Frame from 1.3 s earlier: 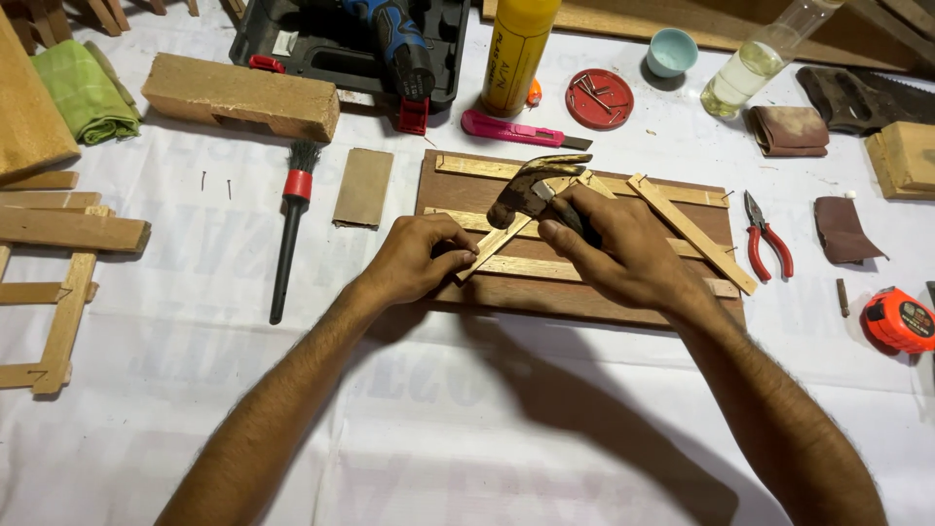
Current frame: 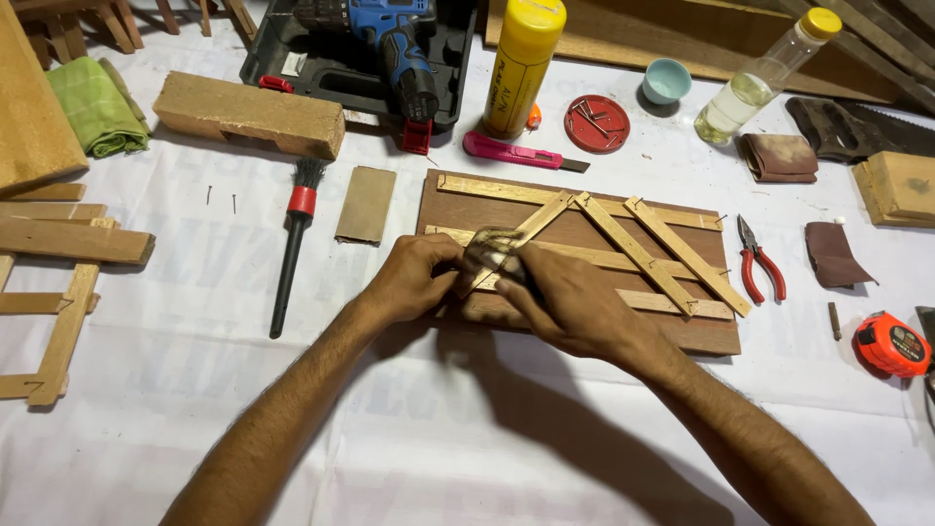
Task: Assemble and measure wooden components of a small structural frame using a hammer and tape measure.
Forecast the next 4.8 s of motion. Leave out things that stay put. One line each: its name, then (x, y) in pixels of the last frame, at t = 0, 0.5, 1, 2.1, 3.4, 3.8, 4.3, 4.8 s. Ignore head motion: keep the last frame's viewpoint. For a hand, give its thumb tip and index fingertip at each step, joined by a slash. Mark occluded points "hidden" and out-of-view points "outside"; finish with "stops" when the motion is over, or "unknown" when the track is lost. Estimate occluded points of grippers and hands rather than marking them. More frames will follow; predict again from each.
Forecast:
claw hammer with black handle: (508, 264) (502, 270) (505, 269) (854, 307) (882, 323) stops
left hand: (469, 279)/(469, 269) (467, 279)/(468, 271) (462, 277)/(467, 270) (823, 329)/(846, 260) (814, 256)/(849, 204) outside outside outside
right hand: (504, 288)/(520, 277) (501, 294)/(519, 278) (503, 293)/(512, 271) (848, 329)/(863, 310) (871, 261)/(900, 229) outside outside outside

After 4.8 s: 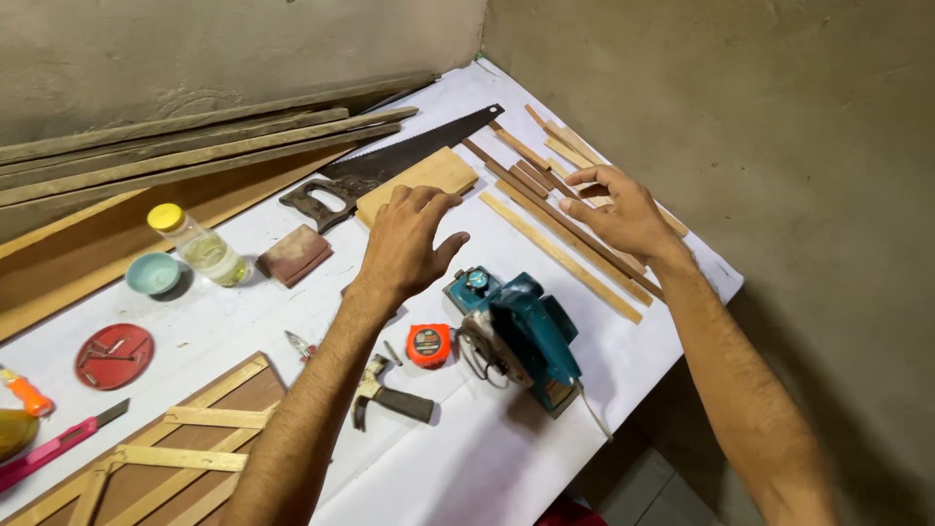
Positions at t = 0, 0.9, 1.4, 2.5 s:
short brown wooden strip: (535, 184) (535, 184) (535, 184) (568, 214)
left hand: (466, 238)/(457, 203) (588, 226)/(581, 189) (586, 225)/(570, 198) (565, 177)/(559, 174)
right hand: (562, 204)/(567, 186) (609, 206)/(606, 193) (600, 210)/(599, 197) (612, 236)/(593, 232)

